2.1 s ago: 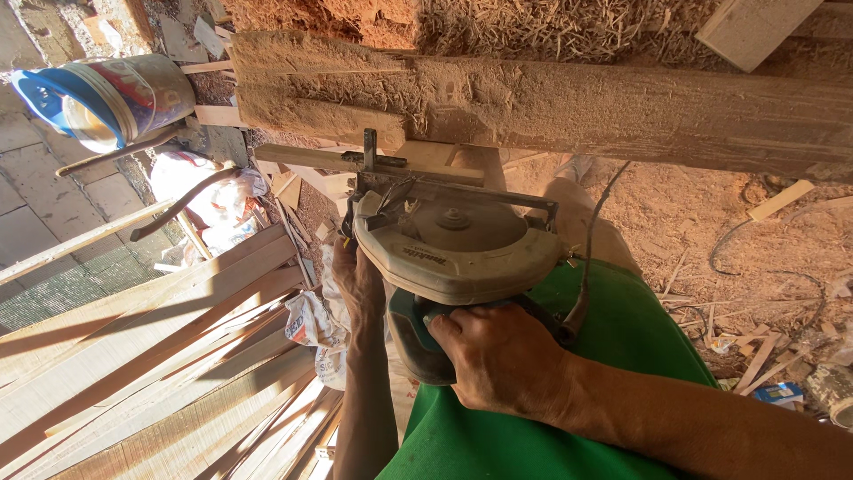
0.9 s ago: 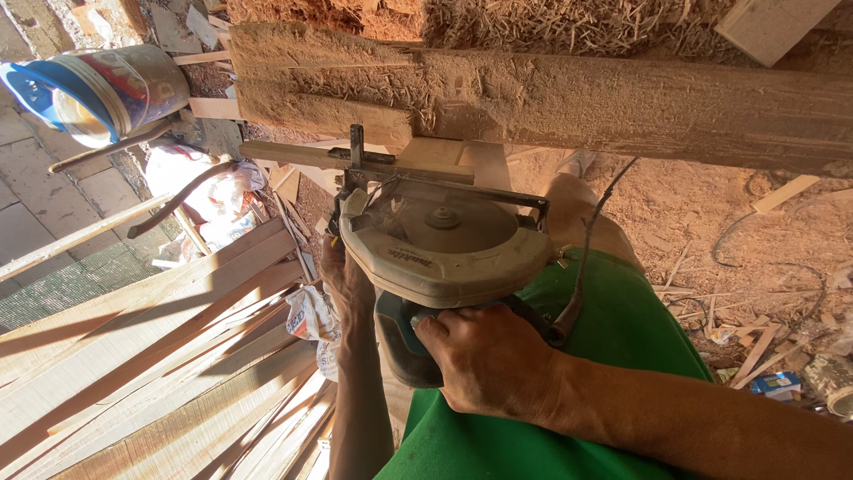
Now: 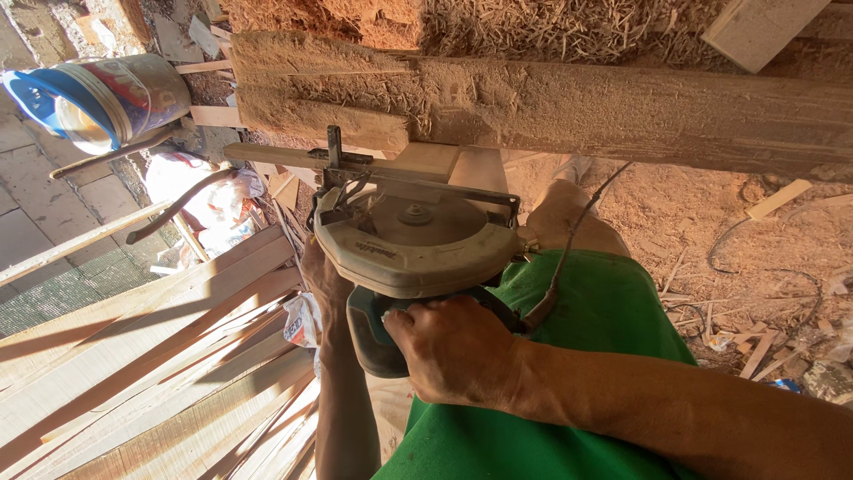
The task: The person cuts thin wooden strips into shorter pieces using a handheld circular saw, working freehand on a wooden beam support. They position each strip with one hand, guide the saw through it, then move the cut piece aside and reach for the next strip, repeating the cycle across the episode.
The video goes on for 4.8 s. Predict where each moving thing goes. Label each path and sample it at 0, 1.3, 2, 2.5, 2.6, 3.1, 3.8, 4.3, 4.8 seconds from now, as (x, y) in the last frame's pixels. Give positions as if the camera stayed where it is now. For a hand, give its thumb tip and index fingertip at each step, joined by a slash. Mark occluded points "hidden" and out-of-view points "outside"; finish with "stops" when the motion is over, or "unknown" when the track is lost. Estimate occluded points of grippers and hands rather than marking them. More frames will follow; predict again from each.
teal and grey circular saw: (413, 256) (375, 288) (832, 275) (839, 283) (846, 285) outside (582, 243) (556, 233) (531, 240)
short wooden plank with slotted end: (426, 160) (426, 160) (475, 153) (493, 157) (493, 154) (472, 149) (468, 145) stops
left hand: (335, 233)/(338, 227) (286, 299)/(284, 286) (496, 188)/(480, 179) (490, 208)/(511, 190) (493, 194)/(512, 176) (474, 174)/(490, 161) (477, 222)/(467, 217) (455, 218)/(451, 218) (434, 228)/(430, 221)
right hand: (417, 356)/(408, 333) (436, 396)/(415, 370) (806, 345)/(818, 316) (797, 355)/(811, 323) (796, 355)/(810, 321) (824, 351)/(836, 319) (600, 366)/(583, 307) (575, 358)/(564, 312) (564, 339)/(555, 317)

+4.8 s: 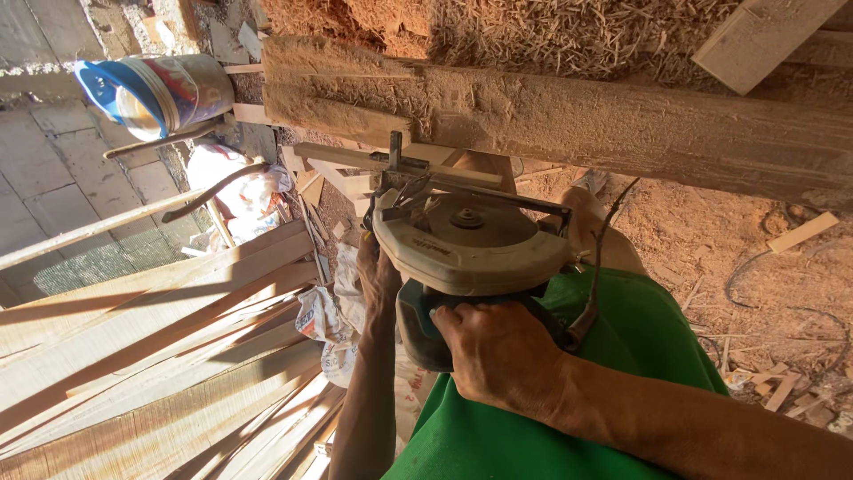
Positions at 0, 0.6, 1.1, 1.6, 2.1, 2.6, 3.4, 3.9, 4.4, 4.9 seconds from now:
teal and grey circular saw: (464, 256) (457, 255) (447, 251) (437, 252) (430, 252) (422, 251) (414, 249) (411, 248) (405, 245) (319, 219)
left hand: (386, 237)/(388, 231) (379, 237)/(379, 230) (371, 234)/(371, 229) (365, 235)/(365, 230) (362, 232)/(360, 229) (355, 231)/(356, 227) (350, 233)/(348, 225) (343, 242)/(342, 223) (340, 226)/(339, 219) (267, 222)/(279, 220)
right hand: (460, 351)/(454, 329) (455, 344)/(446, 323) (439, 338)/(431, 316) (427, 336)/(421, 312) (420, 334)/(413, 312) (411, 334)/(407, 312) (399, 351)/(398, 309) (394, 357)/(395, 311) (392, 326)/(391, 310) (304, 304)/(307, 284)

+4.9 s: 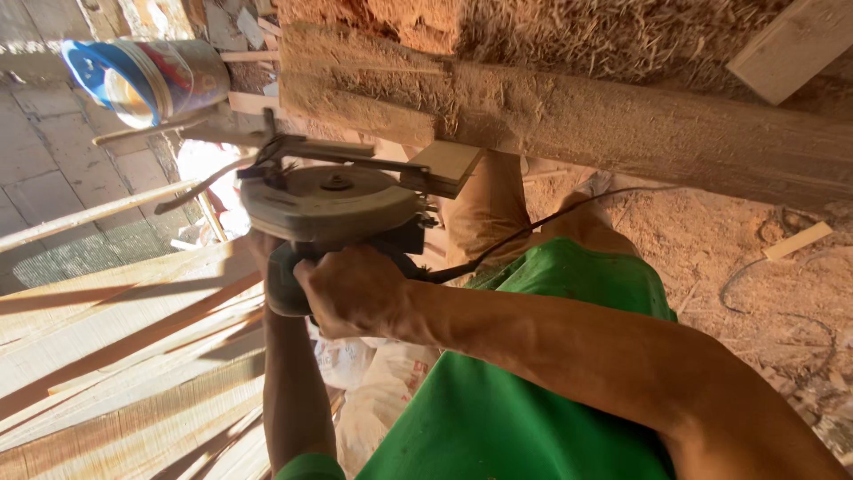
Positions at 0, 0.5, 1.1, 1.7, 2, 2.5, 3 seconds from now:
teal and grey circular saw: (331, 221) (455, 288) (746, 198) (639, 92) (629, 90) (623, 103) (654, 119)
short wooden plank with slotted end: (444, 168) (454, 177) (465, 187) (368, 246) (346, 223) (311, 197) (295, 201)
left hand: (276, 223)/(286, 220) (331, 266)/(349, 237) (463, 174)/(472, 168) (421, 253)/(399, 225) (428, 249)/(404, 223) (412, 229)/(362, 229) outside
right hand: (320, 307)/(324, 287) (490, 379)/(466, 329) (755, 256)/(777, 239) (652, 139)/(668, 118) (629, 141)/(655, 113) (603, 168)/(621, 145) (579, 206)/(592, 193)

